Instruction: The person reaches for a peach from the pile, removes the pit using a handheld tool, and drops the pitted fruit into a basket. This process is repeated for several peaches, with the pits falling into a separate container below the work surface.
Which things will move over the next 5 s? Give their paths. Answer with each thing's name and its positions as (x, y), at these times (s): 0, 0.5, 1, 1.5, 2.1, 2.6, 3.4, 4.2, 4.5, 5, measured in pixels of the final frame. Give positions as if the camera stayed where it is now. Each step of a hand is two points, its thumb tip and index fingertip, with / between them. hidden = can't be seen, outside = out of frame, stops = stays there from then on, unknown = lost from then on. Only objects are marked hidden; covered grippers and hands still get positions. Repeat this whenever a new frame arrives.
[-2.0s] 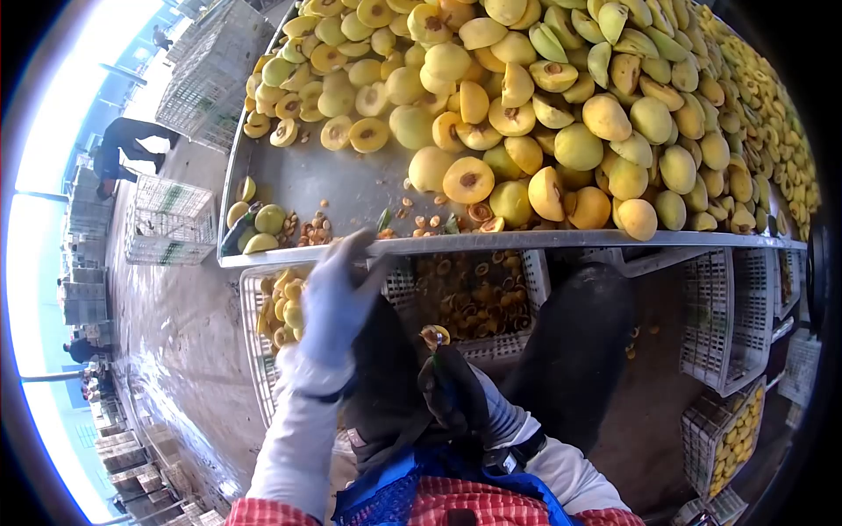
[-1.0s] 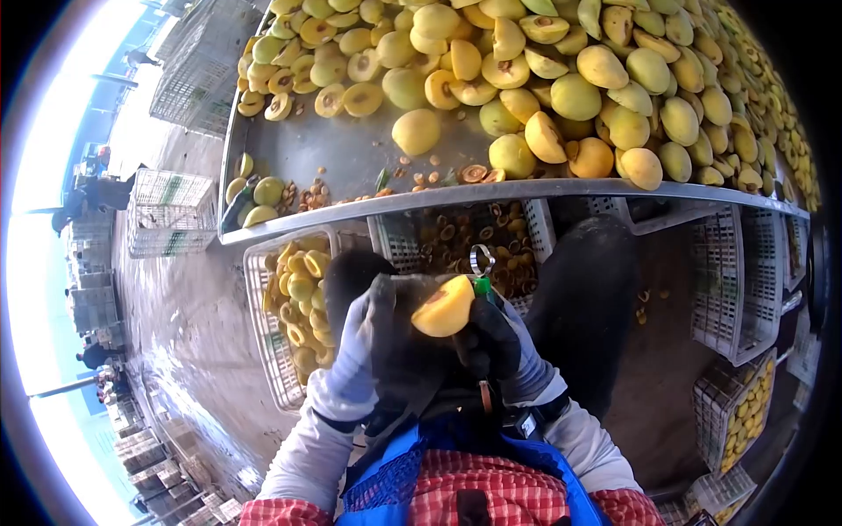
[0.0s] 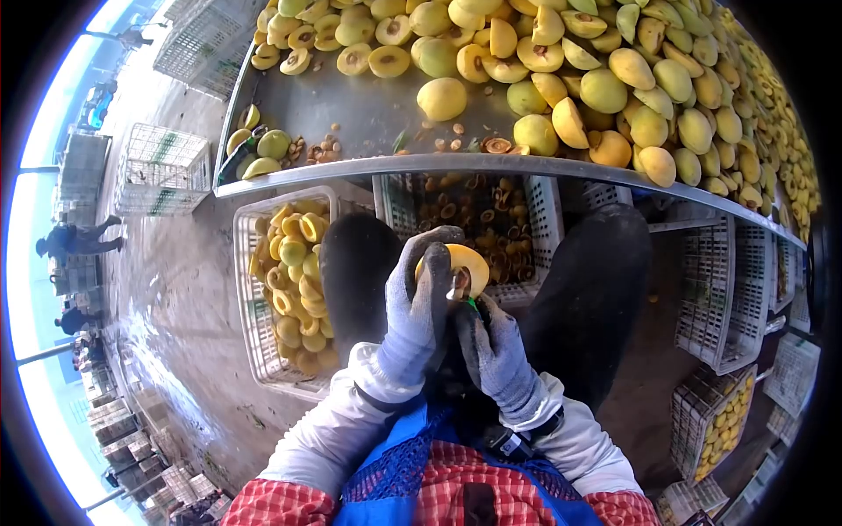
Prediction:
pitting tool with blue-green handle: (470, 301) (486, 300) (464, 319) (460, 312) (485, 263) (496, 264) (503, 259) (492, 290) (478, 303) (460, 324)
yellow peach half: (455, 270) (485, 266) (468, 275) (298, 282) hidden hidden hidden hidden hidden hidden
yellow peach half: hidden hidden hidden hidden hidden hidden (448, 256) (476, 260) (467, 277) (460, 285)
left hand: (439, 248)/(450, 235) (468, 251)/(471, 229) (464, 266)/(470, 245) (277, 277)/(275, 261) (608, 35)/outside (473, 90)/(476, 49) (436, 237)/(450, 230) (465, 260)/(472, 235) (469, 258)/(474, 248) (439, 261)/(464, 261)
right hand: (461, 318)/(463, 296) (474, 321)/(476, 301) (475, 299)/(467, 337) (472, 294)/(456, 339) (492, 251)/(468, 282) (500, 254)/(477, 282) (486, 277)/(492, 255) (477, 307)/(483, 282) (470, 318)/(471, 297) (476, 306)/(471, 345)

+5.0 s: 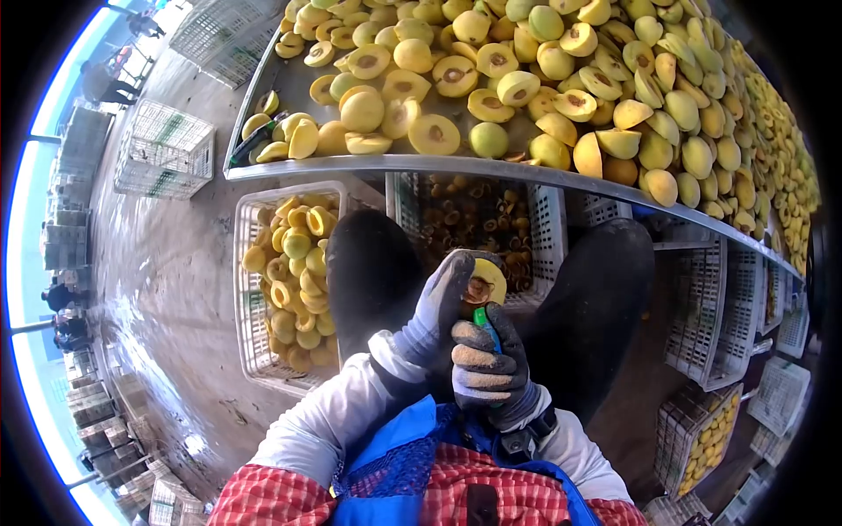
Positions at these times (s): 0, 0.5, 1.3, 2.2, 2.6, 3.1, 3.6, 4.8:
pitting tool with blue-green handle: (482, 320) (477, 304) (485, 291) (498, 234) (489, 244) (486, 286) (467, 295) (522, 247)
yellow peach half: (482, 283) (294, 275) (369, 284) hidden hidden hidden hidden hidden
yellow peach half: (367, 143) (367, 143) (367, 143) (430, 131) (480, 211) (490, 243) (295, 252) hidden
yellow peach half: (434, 135) (434, 135) (434, 135) (434, 135) (434, 135) (434, 135) (434, 135) (485, 230)
left hand: (464, 258)/(486, 260) (272, 264)/(299, 248) (358, 267)/(350, 245) (434, 132)/(418, 115) (474, 186)/(476, 179) (480, 226)/(485, 211) (300, 255)/(283, 237) (495, 203)/(498, 200)
right hand: (496, 303)/(493, 339) (484, 295)/(458, 330) (449, 314)/(451, 306) (491, 247)/(487, 237) (484, 252)/(491, 242) (488, 287)/(471, 314) (478, 284)/(460, 320) (509, 254)/(519, 236)

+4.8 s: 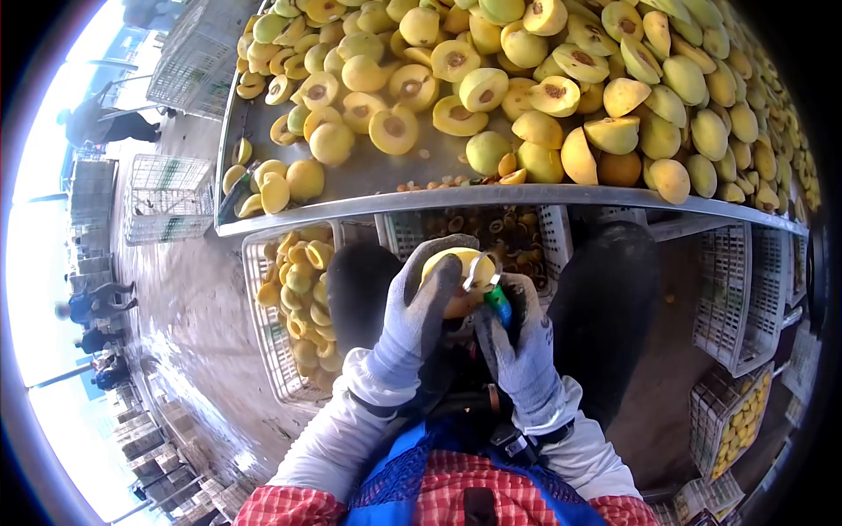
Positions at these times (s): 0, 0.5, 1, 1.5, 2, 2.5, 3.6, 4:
pitting tool with blue-green handle: (495, 297) (470, 334) (474, 336) (454, 376) (471, 376) (455, 380) (482, 285) (447, 333)
yellow peach half: (458, 276) (453, 302) (458, 317) (457, 333) (420, 333) (293, 342) hidden hidden
yellow peach half: (275, 192) (275, 192) (275, 192) (275, 192) (275, 192) (275, 192) (430, 292) (412, 306)
left hand: (453, 260)/(465, 244) (439, 292)/(451, 278) (443, 304)/(456, 298) (453, 319)/(475, 306) (382, 314)/(420, 304) (299, 332)/(279, 320) (414, 268)/(435, 263) (392, 299)/(402, 271)
right hand: (479, 309)/(492, 284) (461, 352)/(464, 325) (472, 351)/(459, 337) (469, 363)/(452, 407) (488, 360)/(466, 410) (485, 372)/(461, 420) (461, 310)/(463, 294) (435, 351)/(446, 336)

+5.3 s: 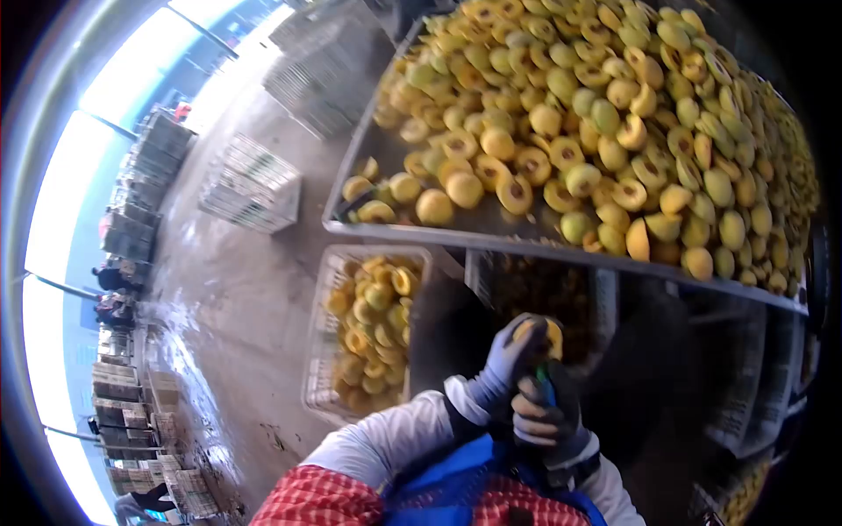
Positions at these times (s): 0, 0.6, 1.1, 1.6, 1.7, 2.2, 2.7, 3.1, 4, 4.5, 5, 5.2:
pitting tool with blue-green handle: (542, 376) (560, 357) (558, 335) (539, 310) (540, 317) (541, 341) (541, 362) (572, 344) (503, 351) (537, 317) (535, 305) (530, 309)
yellow peach half: (542, 339) (485, 331) hidden hidden hidden hidden hidden hidden hidden hidden hidden hidden
yellow peach half: (435, 206) (435, 206) (440, 203) (521, 284) (526, 289) (535, 315) (542, 332) (518, 317) (497, 327) hidden hidden hidden
yellow peach half: (404, 187) (404, 187) (404, 187) (404, 187) (404, 187) (404, 187) (404, 187) (404, 187) (404, 187) (404, 187) (483, 244) (522, 282)
left hand: (539, 326)/(549, 324) (462, 310)/(481, 310) (448, 218)/(433, 192) (516, 275)/(527, 255) (524, 282)/(532, 257) (535, 295)/(543, 288) (543, 310)/(554, 316) (496, 295)/(515, 296) (492, 328)/(489, 307) (414, 208)/(405, 185) (478, 223)/(484, 223) (509, 260)/(530, 263)
right hand: (556, 362)/(543, 397) (572, 349)/(552, 377) (568, 327)/(544, 350) (526, 327)/(535, 306) (527, 333)/(537, 312) (527, 359)/(529, 343) (550, 349)/(533, 380) (578, 340)/(552, 365) (498, 351)/(506, 335) (526, 327)/(528, 322) (528, 319)/(528, 306) (521, 319)/(525, 310)

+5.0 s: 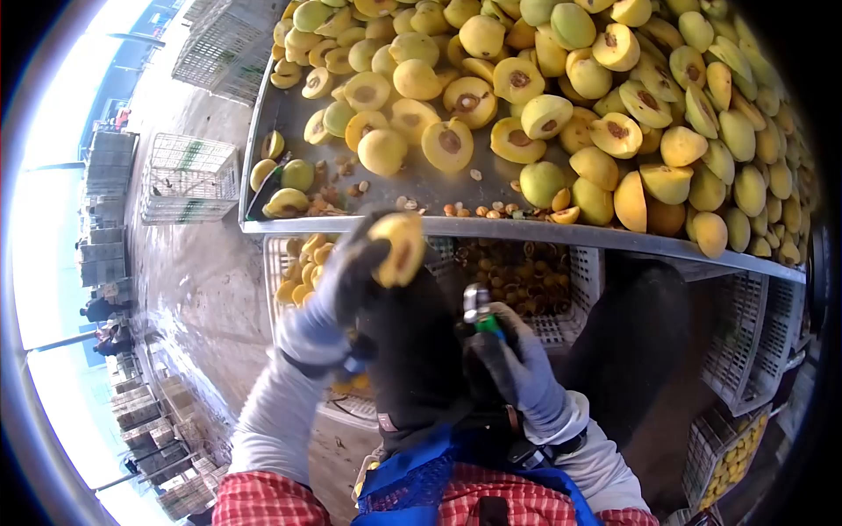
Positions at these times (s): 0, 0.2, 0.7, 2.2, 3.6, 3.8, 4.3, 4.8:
pitting tool with blue-green handle: (484, 320) (473, 336) (484, 377) (511, 296) (527, 382) (501, 369) (510, 334) (550, 325)
yellow peach half: (397, 249) (456, 308) (468, 349) hidden hidden hidden hidden hidden
yellow peach half: (382, 151) (382, 151) (382, 151) (469, 280) (458, 347) (364, 350) hidden hidden
yellow peach half: (447, 145) (447, 145) (447, 145) (447, 145) (447, 145) (447, 145) (453, 145) (499, 285)
left hand: (377, 232)/(399, 212) (423, 297)/(468, 270) (477, 344)/(490, 322) (441, 270)/(482, 239) (431, 343)/(468, 318) (366, 351)/(353, 323) (457, 176)/(442, 115) (514, 274)/(491, 239)
right hand: (475, 343)/(475, 322) (460, 354)/(468, 336) (475, 398)/(472, 379) (488, 348)/(482, 332) (547, 369)/(518, 413) (513, 364)/(479, 390) (517, 335)/(489, 357) (531, 347)/(517, 328)

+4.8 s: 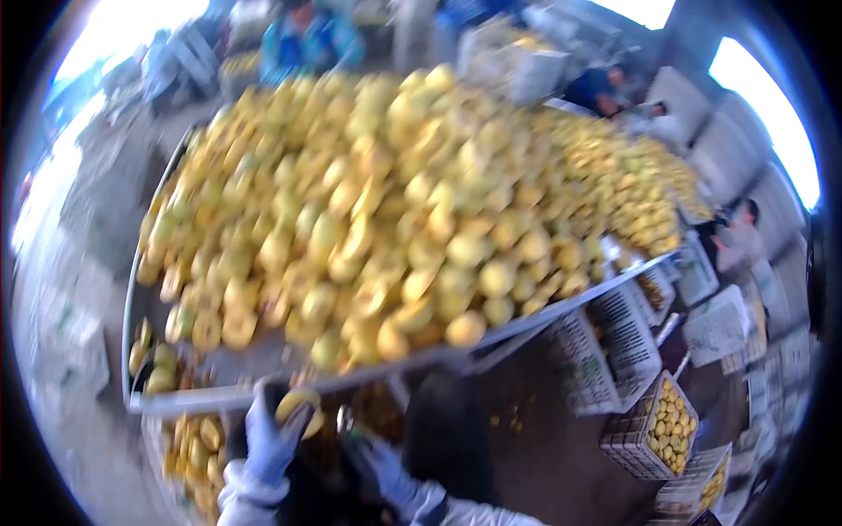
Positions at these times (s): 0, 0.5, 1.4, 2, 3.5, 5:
pitting tool with blue-green handle: (350, 431) (333, 473) (342, 502) (320, 470) (341, 434) (323, 473)
yellow peach half: (300, 412) (308, 458) (336, 473) hidden hidden hidden
yellow peach half: (238, 326) (238, 326) (238, 326) hidden (307, 444) hidden
left hand: (308, 404)/(289, 388) (289, 449)/(302, 434) (311, 460)/(337, 458) (230, 356)/(216, 329) (304, 443)/(308, 423) (195, 422)/(185, 415)
right hand: (342, 447)/(332, 440) (330, 482)/(330, 467) (347, 488)/(347, 518) (329, 472)/(321, 490) (326, 449)/(332, 437) (331, 464)/(323, 491)

